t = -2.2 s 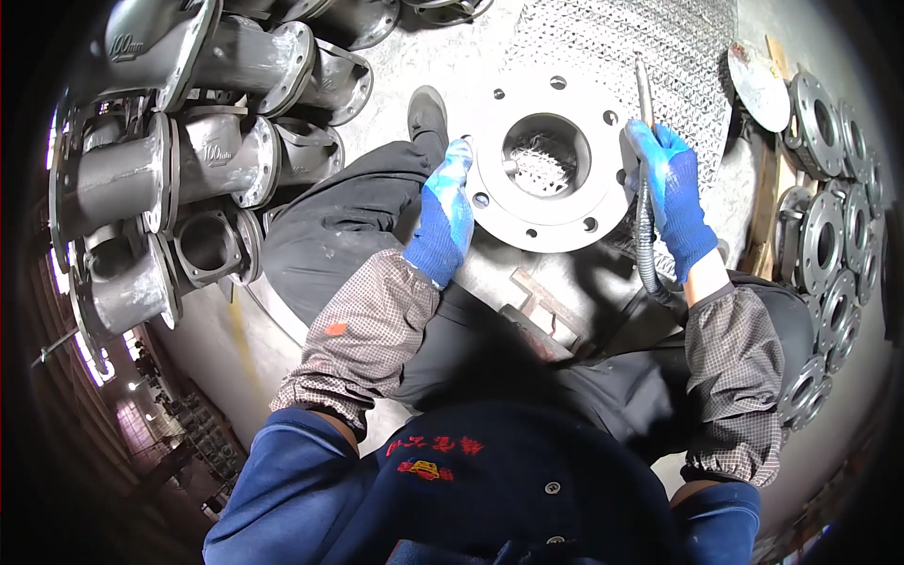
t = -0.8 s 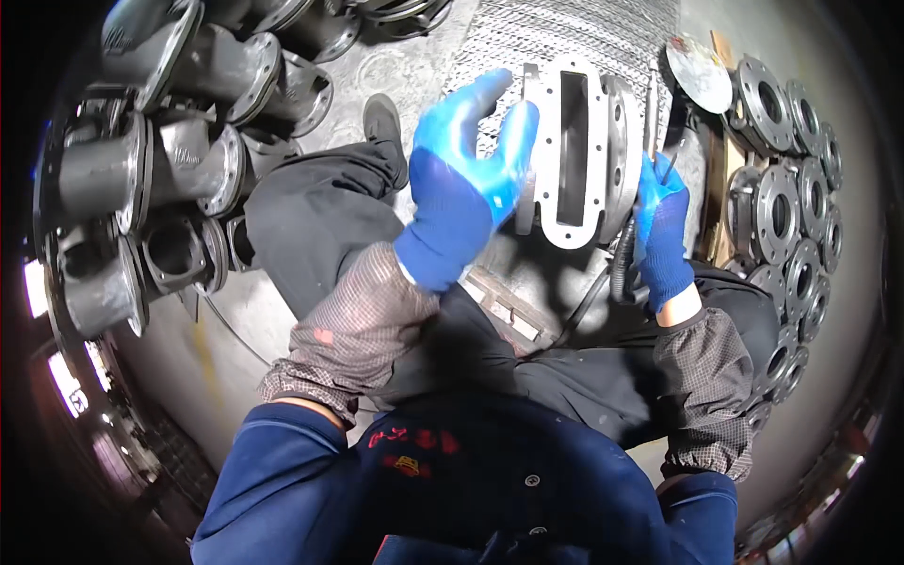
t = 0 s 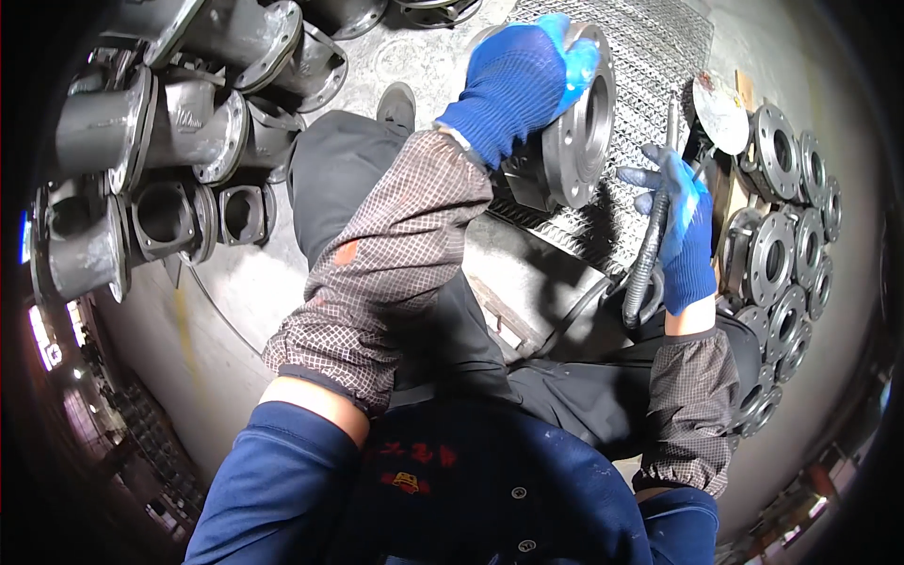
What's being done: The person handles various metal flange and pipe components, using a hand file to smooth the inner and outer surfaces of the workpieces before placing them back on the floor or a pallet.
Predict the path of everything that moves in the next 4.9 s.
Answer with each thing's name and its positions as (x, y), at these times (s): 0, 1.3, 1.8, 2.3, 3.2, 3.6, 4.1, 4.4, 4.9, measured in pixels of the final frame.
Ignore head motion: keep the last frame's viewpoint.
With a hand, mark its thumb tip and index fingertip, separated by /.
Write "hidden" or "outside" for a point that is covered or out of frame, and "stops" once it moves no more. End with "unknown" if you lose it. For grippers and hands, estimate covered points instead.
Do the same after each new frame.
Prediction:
flanged metal valve body: (554, 120) (542, 107) (556, 95) (570, 96) (584, 90) (583, 91) (575, 91) (579, 92) (587, 88)
grinder with flexible black shaft: (660, 205) (669, 146) (654, 139) stops
small flat metal scraper: hidden hidden hidden hidden (735, 154) (731, 157) (724, 165) (728, 165) (752, 146)
left hand: (600, 55)/(567, 30) (590, 55)/(578, 59) (592, 51)/(576, 54) (577, 50)/(566, 44) (586, 61)/(583, 48) (584, 61)/(580, 47) (570, 56)/(566, 42) (576, 57)/(573, 46) (585, 63)/(585, 49)
right hand: (681, 154)/(659, 151) (655, 115)/(659, 131) (709, 225)/(704, 214) (747, 179)/(744, 170) (738, 172)/(736, 158) (738, 182)/(735, 162) (724, 200)/(727, 174) (724, 198)/(728, 174) (757, 174)/(757, 151)

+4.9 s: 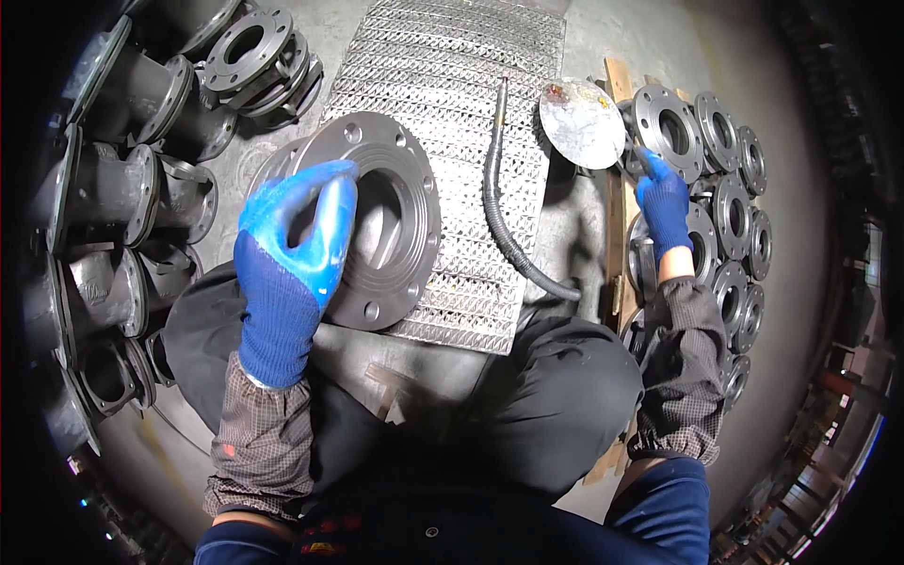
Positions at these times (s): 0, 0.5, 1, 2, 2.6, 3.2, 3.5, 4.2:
small flat metal scraper: (633, 145) (620, 129) (618, 127) (616, 169) (614, 174) (615, 167) (605, 171) (619, 165)
right hand: (646, 174)/(640, 149) (632, 141)/(625, 126) (631, 141)/(624, 125) (634, 185)/(624, 170) (630, 189)/(622, 172) (630, 188)/(624, 171) (617, 201)/(612, 175) (623, 182)/(619, 160)

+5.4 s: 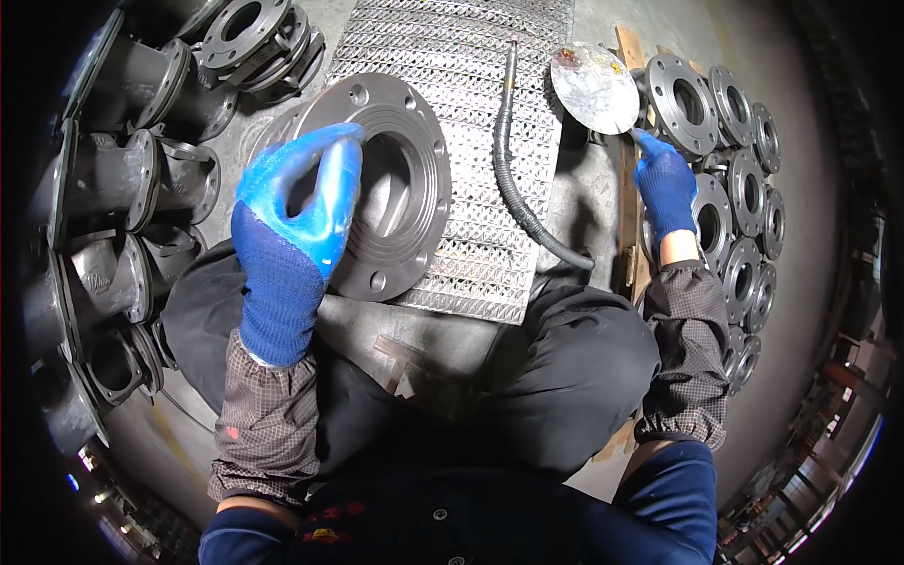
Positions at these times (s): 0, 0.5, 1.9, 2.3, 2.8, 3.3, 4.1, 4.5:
left hand: (350, 156)/(352, 132) (354, 156)/(355, 132) (355, 158)/(352, 136) (352, 159)/(352, 137) (348, 157)/(348, 136) (367, 176)/(389, 150) (368, 170)/(390, 144) (373, 169)/(394, 143)
right hand: (649, 157)/(638, 133) (644, 151)/(633, 132) (630, 162)/(624, 142) (636, 167)/(633, 137) (637, 157)/(630, 132) (640, 155)/(634, 133) (638, 160)/(631, 137) (629, 174)/(627, 140)

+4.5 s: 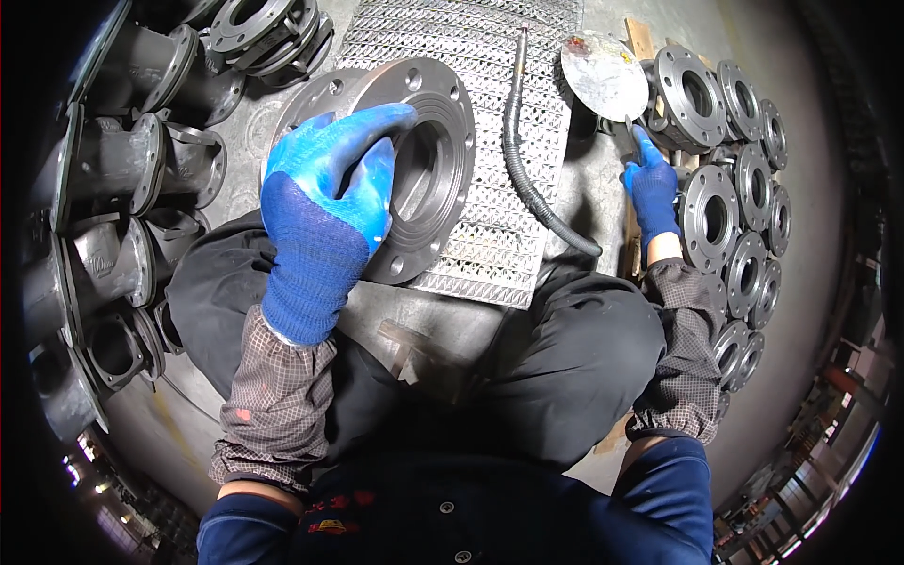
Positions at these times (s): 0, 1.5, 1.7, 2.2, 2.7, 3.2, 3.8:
flanged metal valve body: (379, 169) (370, 171) (362, 175) (357, 186) (405, 178) (418, 173) (425, 169)
small flat metal scraper: (630, 127) (633, 122) (633, 125) (604, 127) (489, 130) (486, 129) (471, 135)
left hand: (381, 142)/(404, 117) (374, 133)/(391, 114) (364, 132)/(386, 110) (373, 102)/(387, 87) (413, 43)/(416, 51) (413, 29)/(420, 33) (411, 17)/(420, 22)
right hand: (634, 162)/(633, 128) (647, 153)/(641, 127) (644, 154)/(636, 125) (646, 175)/(613, 130) (553, 155)/(508, 124) (551, 145)/(498, 126) (535, 133)/(490, 123)

